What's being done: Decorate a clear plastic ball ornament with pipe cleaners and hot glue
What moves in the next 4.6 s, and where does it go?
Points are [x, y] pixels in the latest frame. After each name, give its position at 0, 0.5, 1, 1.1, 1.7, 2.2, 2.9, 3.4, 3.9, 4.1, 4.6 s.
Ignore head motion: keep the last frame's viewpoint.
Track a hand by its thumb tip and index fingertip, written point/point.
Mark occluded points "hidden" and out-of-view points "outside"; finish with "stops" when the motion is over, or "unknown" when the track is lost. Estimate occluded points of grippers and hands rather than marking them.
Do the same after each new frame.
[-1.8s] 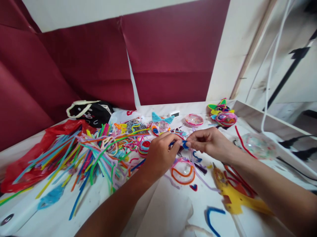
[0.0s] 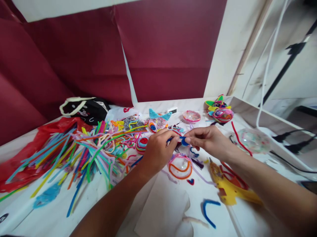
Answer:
coiled blue pipe cleaner: [184, 141] [185, 135] [188, 136] [188, 137] [187, 145] [183, 137] [181, 155] [181, 161] stops
left hand: [178, 137]/[178, 141] [178, 137]/[178, 140] [181, 139]/[180, 142] [182, 141]/[181, 144] [181, 145]/[183, 149] [180, 137]/[179, 142] [178, 155]/[176, 159] [179, 160]/[176, 163] stops
right hand: [184, 141]/[184, 143] [191, 136]/[191, 143] [191, 132]/[191, 142] [190, 134]/[191, 142] [188, 147]/[191, 151] [180, 137]/[183, 138] [197, 144]/[196, 143] [195, 153]/[196, 155] [198, 156]/[199, 158] [198, 156]/[200, 159] [201, 161]/[201, 162]

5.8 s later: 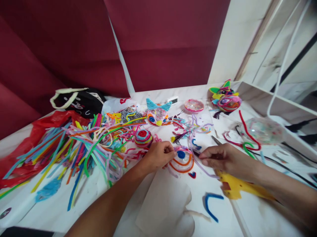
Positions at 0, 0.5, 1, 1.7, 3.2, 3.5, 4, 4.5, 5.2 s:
coiled blue pipe cleaner: [181, 155] [179, 150] [179, 150] [179, 151] [179, 151] [178, 153] [185, 159] [188, 163] [188, 163]
left hand: [177, 153]/[174, 156] [174, 149]/[172, 152] [174, 150]/[172, 153] [176, 150]/[173, 153] [185, 172]/[181, 140] [186, 172]/[179, 137] [184, 169]/[183, 139] [190, 179]/[186, 143] [186, 167]/[183, 144]
right hand: [200, 162]/[201, 166] [197, 163]/[198, 165] [197, 154]/[184, 151] [198, 158]/[183, 153] [195, 161]/[183, 155] [198, 164]/[183, 157] [203, 174]/[190, 165] [205, 180]/[192, 170] [205, 179]/[192, 169]

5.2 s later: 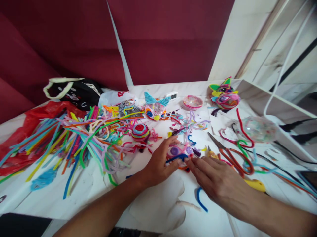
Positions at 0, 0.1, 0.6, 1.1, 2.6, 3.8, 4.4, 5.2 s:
coiled blue pipe cleaner: [183, 157] [183, 158] [181, 158] [182, 157] [192, 145] [193, 141] [191, 140] [186, 141]
left hand: [181, 161]/[179, 139] [181, 161]/[179, 139] [180, 162]/[178, 140] [178, 161]/[177, 141] [188, 143]/[187, 148] [189, 138]/[188, 142] [185, 139]/[186, 142] [178, 141]/[179, 144]
right hand: [198, 173]/[186, 164] [197, 172]/[188, 165] [189, 158]/[187, 162] [185, 157]/[188, 163] [192, 146]/[191, 148] [195, 143]/[195, 144] [192, 142]/[194, 142] [216, 147]/[213, 147]

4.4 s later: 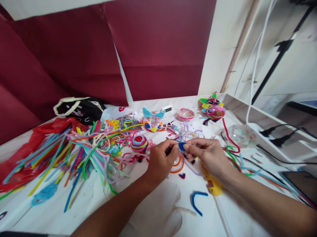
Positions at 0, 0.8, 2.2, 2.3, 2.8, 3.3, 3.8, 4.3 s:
coiled blue pipe cleaner: [182, 147] [179, 148] [176, 145] [176, 145] [177, 146] [176, 144] [176, 144] [179, 149]
red-handled scissors: [215, 158] [215, 158] [215, 158] [215, 158] [215, 154] [222, 143] [193, 175] [188, 172]
left hand: [177, 146]/[179, 149] [171, 148]/[173, 151] [171, 147]/[170, 148] [171, 147]/[170, 148] [170, 147]/[170, 151] [168, 145]/[168, 150] [168, 147]/[168, 151] [170, 152]/[172, 156]
right hand: [182, 148]/[184, 149] [203, 152]/[203, 153] [275, 189]/[270, 186] [244, 176]/[239, 174] [225, 164]/[221, 155] [221, 155]/[222, 139] [191, 184]/[199, 188] [179, 173]/[184, 176]

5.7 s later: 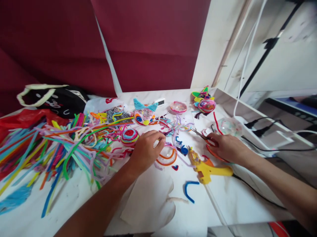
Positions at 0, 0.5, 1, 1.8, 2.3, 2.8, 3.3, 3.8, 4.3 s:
coiled blue pipe cleaner: [184, 151] [183, 150] [178, 148] [182, 151] [183, 154] [195, 151] [192, 152] [189, 151] [188, 149]
red-handled scissors: [208, 140] [198, 135] stops
left hand: [164, 139]/[166, 141] [164, 142]/[166, 143] [177, 149]/[177, 149] [180, 146]/[182, 145] [186, 153]/[181, 151] [187, 152]/[185, 155] [188, 150]/[187, 154] [190, 151]/[186, 151] [189, 148]/[184, 147]
right hand: [208, 145]/[208, 140] [185, 151]/[185, 151] [179, 152]/[186, 155] [182, 147]/[185, 147] [185, 149]/[187, 150] [194, 148]/[195, 150] [193, 152]/[194, 153] [189, 153]/[193, 154] [188, 149]/[190, 150]

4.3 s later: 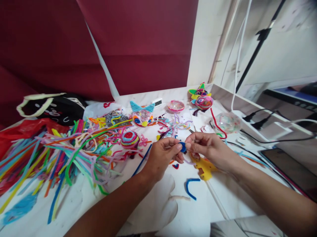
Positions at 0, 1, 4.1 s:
coiled blue pipe cleaner: [182, 147] [170, 153] [171, 122]
left hand: [186, 146]/[181, 146] [171, 148]/[171, 150] [174, 119]/[173, 122]
right hand: [185, 147]/[187, 148] [216, 167]/[203, 158] unknown

